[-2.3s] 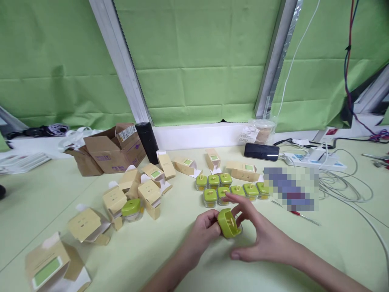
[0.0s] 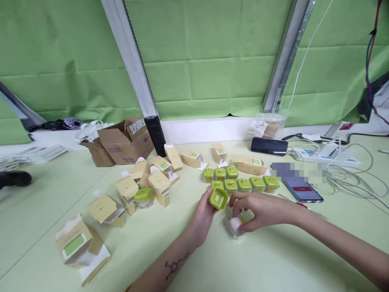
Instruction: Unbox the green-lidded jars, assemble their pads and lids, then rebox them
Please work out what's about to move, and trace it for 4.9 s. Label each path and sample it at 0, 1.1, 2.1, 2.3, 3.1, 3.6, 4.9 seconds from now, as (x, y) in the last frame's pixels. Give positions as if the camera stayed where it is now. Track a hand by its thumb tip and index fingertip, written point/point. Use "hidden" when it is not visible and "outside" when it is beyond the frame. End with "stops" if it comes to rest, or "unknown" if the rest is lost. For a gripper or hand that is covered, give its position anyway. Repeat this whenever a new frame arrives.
green jar lid: (219, 199) (218, 198) (212, 193) (210, 191) (220, 188) (217, 190) (222, 205)
clear plastic jar: (236, 230) (230, 219) (227, 220) (226, 224) (226, 224) (226, 224) hidden
pale pink sponge pad: (235, 223) (233, 212) (254, 238) (261, 246) (237, 178) (227, 191) (232, 204)
right hand: (242, 229)/(236, 222) (241, 222)/(238, 214) (233, 228)/(231, 210) (257, 276)/(245, 236) (234, 186)/(229, 169) (227, 200)/(220, 185) (233, 213)/(222, 202)

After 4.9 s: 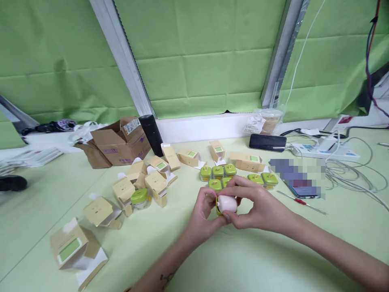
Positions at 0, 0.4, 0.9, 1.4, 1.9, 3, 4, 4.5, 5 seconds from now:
green jar lid: (219, 205) (220, 206) (221, 205) (219, 199) (211, 200) (217, 211) (219, 212) (218, 211) (218, 221)
pale pink sponge pad: (228, 204) (231, 204) (232, 206) (230, 199) (221, 204) (227, 219) (228, 222) (227, 217) (226, 229)
left hand: (233, 218)/(216, 202) (232, 218)/(218, 199) (231, 220)/(220, 203) (228, 215)/(218, 194) (208, 184)/(227, 192) (222, 219)/(234, 218) (219, 222)/(232, 220) (224, 223)/(237, 209) (245, 253)/(242, 211)
right hand: (230, 213)/(218, 202) (232, 212)/(231, 206) (235, 215)/(236, 207) (233, 210)/(227, 200) (225, 212)/(212, 200) (224, 225)/(217, 214) (223, 226)/(218, 221) (228, 227)/(218, 213) (228, 242)/(212, 221)

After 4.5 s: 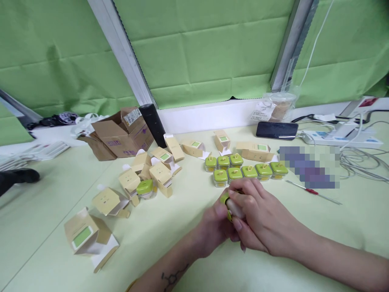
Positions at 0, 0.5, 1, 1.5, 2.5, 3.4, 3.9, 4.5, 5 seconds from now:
green jar lid: (226, 202) (225, 213) (222, 196) (226, 188) (243, 184) (234, 189) (232, 188) (245, 156) (249, 156)
clear plastic jar: hidden hidden hidden hidden (230, 207) (228, 202) (229, 201) (246, 163) (249, 162)
pale pink sponge pad: (235, 208) (235, 221) (227, 206) (232, 198) (240, 193) hidden hidden hidden hidden
left hand: (233, 215)/(246, 200) (258, 247)/(252, 202) (235, 223)/(232, 192) (242, 211)/(231, 187) (234, 222)/(236, 196) (237, 204)/(227, 191) (252, 221)/(221, 185) (239, 223)/(238, 216) (144, 200)/(151, 186)
right hand: (236, 218)/(226, 205) (237, 234)/(220, 212) (252, 222)/(232, 191) (247, 198)/(233, 182) (243, 194)/(238, 175) (234, 197)/(230, 183) (235, 196)/(227, 178) (246, 160)/(240, 152) (266, 197)/(252, 191)

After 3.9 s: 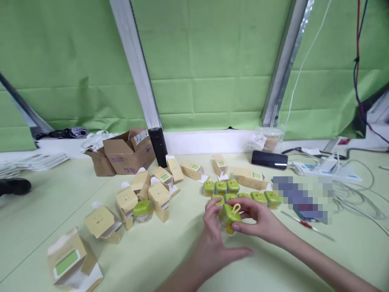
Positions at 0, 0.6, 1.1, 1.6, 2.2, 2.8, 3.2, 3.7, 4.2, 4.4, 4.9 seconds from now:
green jar lid: (232, 214) (244, 182) (247, 182) stops
clear plastic jar: (229, 226) (244, 189) stops
green jar lid: (142, 208) (142, 208) (149, 208) (210, 239) (244, 223) hidden hidden hidden hidden (236, 219) (236, 219)
clear plastic jar: (144, 217) (144, 217) (148, 217) (212, 253) (235, 239) (237, 216) (246, 214) (237, 217) (234, 214) (218, 207) (224, 213)
pale pink sponge pad: hidden hidden hidden hidden (236, 239) (243, 218) (245, 221) (248, 224) (252, 233) (256, 220) hidden
yellow pull loop: hidden hidden hidden hidden hidden hidden hidden (235, 214) (261, 239) (264, 228) (263, 222)
left hand: (250, 251)/(221, 210) (238, 254)/(236, 246) (143, 221)/(151, 206) (213, 262)/(216, 231) (237, 259)/(235, 230) (233, 227)/(250, 211) (248, 231)/(264, 229) (231, 227)/(254, 211) (229, 221)/(242, 205) (221, 218)/(220, 199) (231, 222)/(228, 206)
right hand: (234, 222)/(227, 203) (245, 186)/(239, 177) (263, 226)/(250, 218) (249, 252)/(234, 235) (249, 228)/(246, 218) (255, 206)/(241, 209) (251, 214)/(247, 215) (248, 219)/(239, 219) (251, 223)/(243, 219) (256, 218)/(248, 213) (252, 218)/(249, 217)

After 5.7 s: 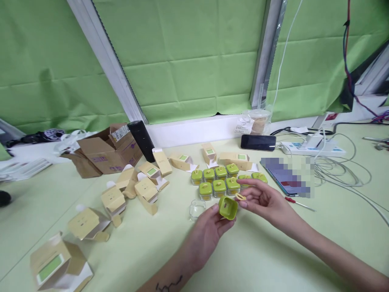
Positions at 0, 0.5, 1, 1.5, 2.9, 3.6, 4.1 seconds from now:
green jar lid: (228, 208) (231, 214) (232, 217) (233, 216) (245, 240) (221, 213) (219, 213)
pale pink sponge pad: hidden (237, 200) (237, 200) (237, 200) (237, 200) (236, 203) (231, 213)
yellow pull loop: (241, 197) hidden hidden hidden hidden (222, 211) hidden
left hand: (220, 207)/(229, 204) (226, 213)/(230, 214) (227, 213)/(230, 216) (229, 214)/(232, 217) (232, 223)/(237, 237) (220, 213)/(220, 204) (219, 213)/(219, 205)
right hand: (240, 203)/(235, 191) (237, 215)/(232, 215) (235, 216)/(232, 221) (236, 218)/(232, 218) (245, 250)/(243, 224) (240, 208)/(233, 199) (235, 218)/(233, 206)

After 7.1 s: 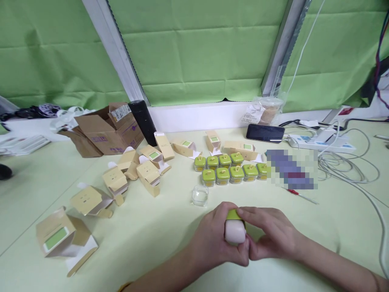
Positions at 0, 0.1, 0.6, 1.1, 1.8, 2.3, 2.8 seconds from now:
green jar lid: (235, 216) (235, 216) (232, 212) (230, 210) (242, 204) (246, 188) (229, 207)
clear plastic jar: (199, 195) (199, 195) (199, 195) (199, 195) (199, 195) (213, 208) hidden
pale pink sponge pad: (235, 231) (235, 231) (232, 225) (233, 223) (241, 218) (242, 196) hidden
yellow pull loop: hidden hidden hidden hidden (242, 192) (249, 178) (231, 201)
left hand: (243, 247)/(240, 215) (243, 245)/(242, 215) (247, 238)/(242, 213) (251, 237)/(239, 207) (233, 218)/(223, 178) (205, 213)/(217, 196) unknown
right hand: (246, 234)/(237, 214) (244, 235)/(237, 215) (248, 230)/(236, 211) (244, 234)/(236, 210) (244, 218)/(235, 193) (245, 195)/(240, 180) (230, 218)/(225, 198)

